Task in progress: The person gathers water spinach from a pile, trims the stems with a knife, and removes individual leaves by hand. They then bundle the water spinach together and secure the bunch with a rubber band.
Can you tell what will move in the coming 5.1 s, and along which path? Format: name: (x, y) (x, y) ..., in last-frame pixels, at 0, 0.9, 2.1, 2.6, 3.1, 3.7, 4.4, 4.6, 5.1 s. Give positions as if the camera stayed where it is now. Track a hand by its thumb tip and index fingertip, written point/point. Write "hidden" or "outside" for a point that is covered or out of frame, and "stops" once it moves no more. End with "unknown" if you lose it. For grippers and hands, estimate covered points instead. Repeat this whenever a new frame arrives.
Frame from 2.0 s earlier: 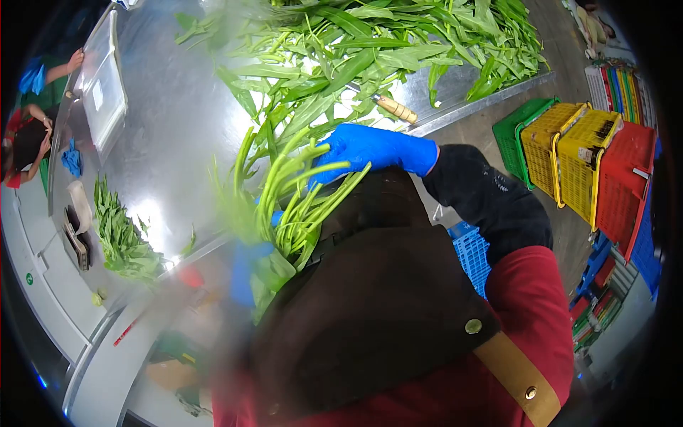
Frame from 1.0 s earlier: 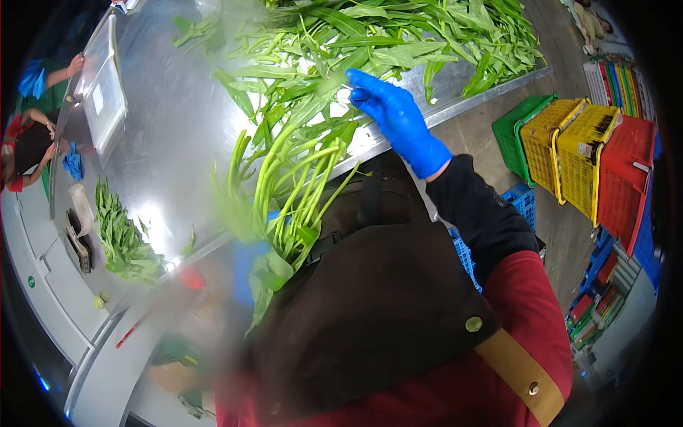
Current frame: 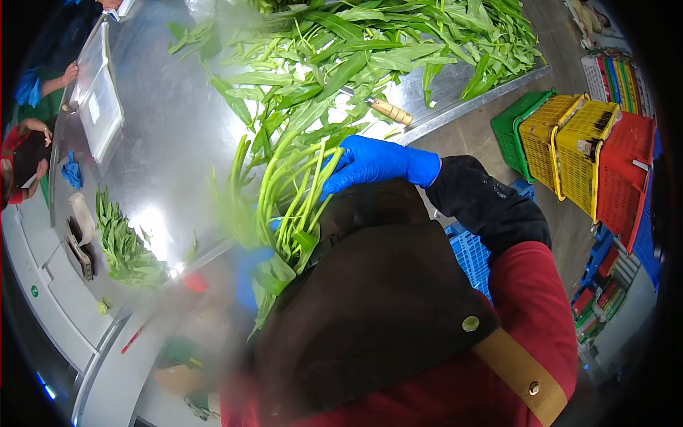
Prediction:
bunch of water spinach: (277, 224) (273, 229) (278, 243) (280, 241) (280, 248) (284, 247) (287, 244) (280, 237) (283, 234)
left hand: (267, 251)/(264, 215) (270, 251)/(260, 216) (290, 266)/(285, 222) (291, 268)/(287, 219) (296, 271)/(293, 226) (293, 272)/(286, 227) (294, 269)/(281, 222) (291, 264)/(286, 221) (292, 264)/(291, 224)
right hand: (330, 193)/(320, 190) (346, 153)/(334, 152) (301, 100)/(306, 91) (280, 84)/(268, 100) (270, 124)/(265, 134) (300, 130)/(300, 166) (317, 130)/(308, 196) (303, 158)/(317, 184) (281, 107)/(260, 51)

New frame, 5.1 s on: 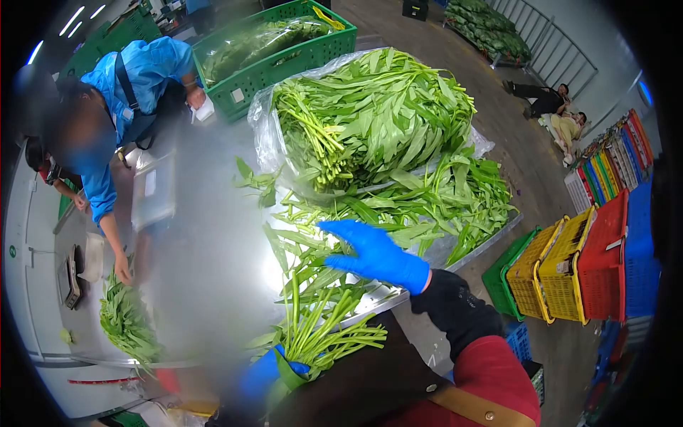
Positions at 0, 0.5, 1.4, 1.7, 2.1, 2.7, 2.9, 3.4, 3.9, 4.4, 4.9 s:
bunch of water spinach: (304, 350) (304, 359) (289, 271) (280, 269) (290, 279) (296, 265) (313, 263) (305, 270) (264, 266) (311, 200) (264, 279)
left hand: (308, 371)/(311, 345) (309, 371)/(322, 340) (236, 383)/(250, 360) (284, 317)/(294, 301) (302, 316)/(304, 300) (303, 333)/(310, 327) (361, 315)/(367, 309) (317, 315)/(324, 302) (271, 333)/(266, 318) (219, 334)/(219, 322) (276, 310)/(283, 307)
right hand: (331, 267)/(325, 231) (368, 358)/(327, 339) (320, 316)/(308, 283) (297, 322)/(294, 296) (312, 317)/(311, 299) (303, 328)/(303, 314) (296, 312)/(295, 294) (304, 305)/(303, 291) (285, 292)/(283, 272) (313, 240)/(318, 221) (284, 313)/(280, 305)

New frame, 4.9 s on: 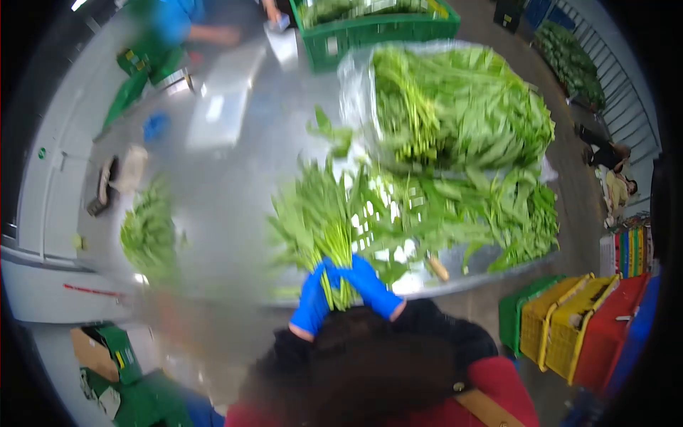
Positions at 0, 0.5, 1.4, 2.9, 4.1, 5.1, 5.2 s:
left hand: (322, 264)/(331, 263) (321, 272)/(331, 260) (331, 268)/(332, 256) (350, 295)/(347, 267) (336, 277)/(353, 269) (341, 286)/(344, 271) (328, 284)/(331, 268)
right hand: (334, 270)/(330, 260) (329, 273)/(333, 251) (342, 280)/(331, 256) (335, 282)/(346, 269) (378, 259)/(377, 253) (346, 266)/(347, 263) (352, 251)/(350, 252)

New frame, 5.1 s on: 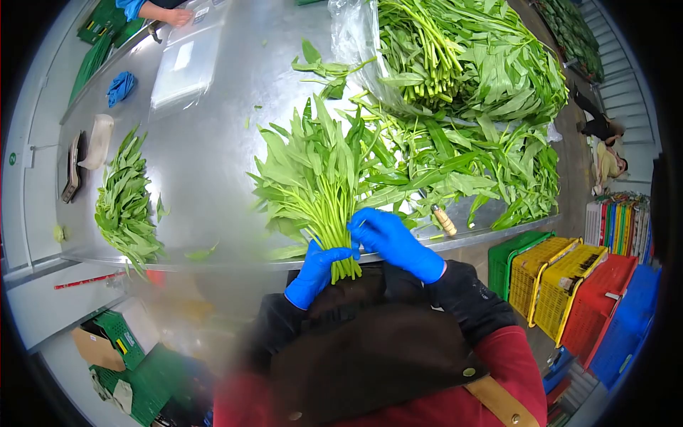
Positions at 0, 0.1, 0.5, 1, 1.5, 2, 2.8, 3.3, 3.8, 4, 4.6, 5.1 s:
bunch of water spinach: (318, 190) (311, 187) (157, 149) (252, 192) (250, 193) (251, 192) (263, 151) (275, 187) stops
left hand: (349, 252)/(350, 232) (335, 252)/(335, 230) (208, 217)/(206, 207) (215, 228)/(216, 227) (215, 233)/(216, 232) (215, 233)/(216, 233) (230, 225)/(232, 202) (289, 247)/(298, 235) (288, 244)/(295, 227) (287, 243)/(294, 226) (292, 241)/(296, 228) (299, 241)/(287, 218)
right hand: (356, 230)/(356, 225) (363, 211)/(359, 211) (369, 179)/(374, 165) (381, 192)/(387, 174) (369, 197)/(369, 184) (322, 233)/(318, 217) (283, 268)/(272, 247) (308, 244)/(303, 239) (301, 239)/(299, 233) (301, 239)/(299, 234) (291, 219)/(301, 224) (283, 221)/(290, 221)

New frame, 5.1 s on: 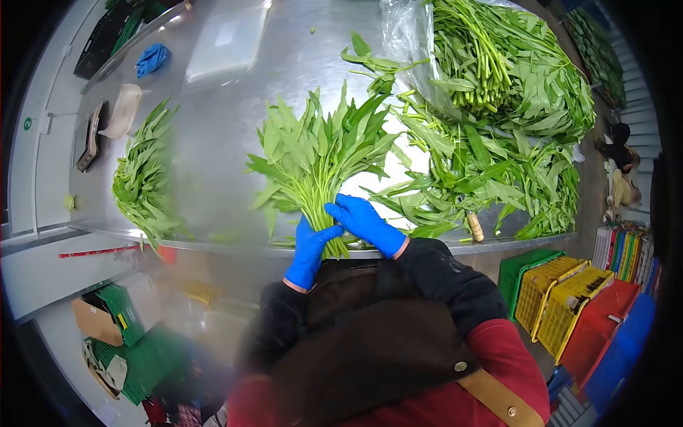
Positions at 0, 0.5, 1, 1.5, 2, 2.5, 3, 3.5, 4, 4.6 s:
bunch of water spinach: (318, 171) (319, 166) (315, 174) (318, 171) (319, 173) (307, 180) (292, 213) (290, 218) (292, 217) (286, 225)
left hand: (341, 230)/(329, 205) (340, 229)/(332, 209) (336, 231)/(327, 207) (335, 231)/(329, 210) (335, 229)/(330, 209) (313, 234)/(306, 208) (288, 272)/(287, 257) (291, 278)/(292, 261) (297, 279)/(295, 260) (306, 282)/(301, 264)
right hand: (327, 207)/(332, 208) (310, 175)/(307, 164) (328, 188)/(328, 178) (325, 187)/(330, 181) (323, 179)/(326, 172) (399, 157)/(391, 159) (376, 211)/(372, 211) (390, 188)/(390, 177) (377, 201)/(373, 185) (268, 182)/(254, 170)

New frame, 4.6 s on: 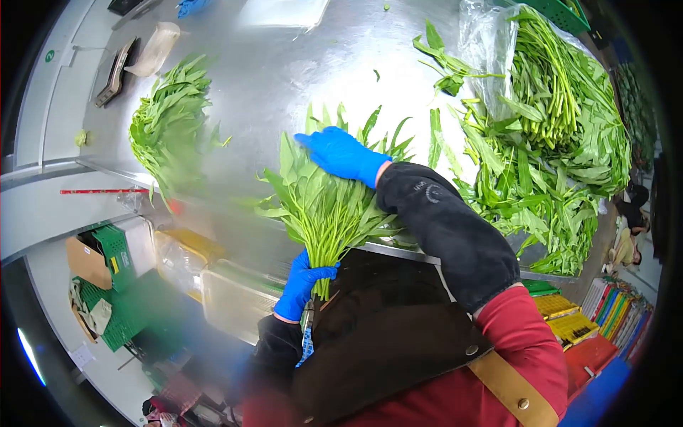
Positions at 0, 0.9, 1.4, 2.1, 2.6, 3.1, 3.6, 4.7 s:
bunch of water spinach: (323, 205) (321, 206) (326, 205) (342, 179) (342, 181) (340, 185) (350, 184) (337, 158)
left hand: (334, 271)/(330, 250) (332, 270)/(329, 248) (330, 273)/(327, 249) (322, 245)/(323, 228) (321, 247)/(322, 230) (331, 245)/(331, 228) (350, 248)/(347, 228) (305, 210)/(307, 200)
right hand: (315, 156)/(301, 139) (306, 150)/(300, 142) (326, 141)/(326, 136) (496, 151)/(504, 143) (471, 190)/(475, 177) (384, 232)/(381, 215) (358, 229)/(365, 223) (469, 205)/(458, 206)

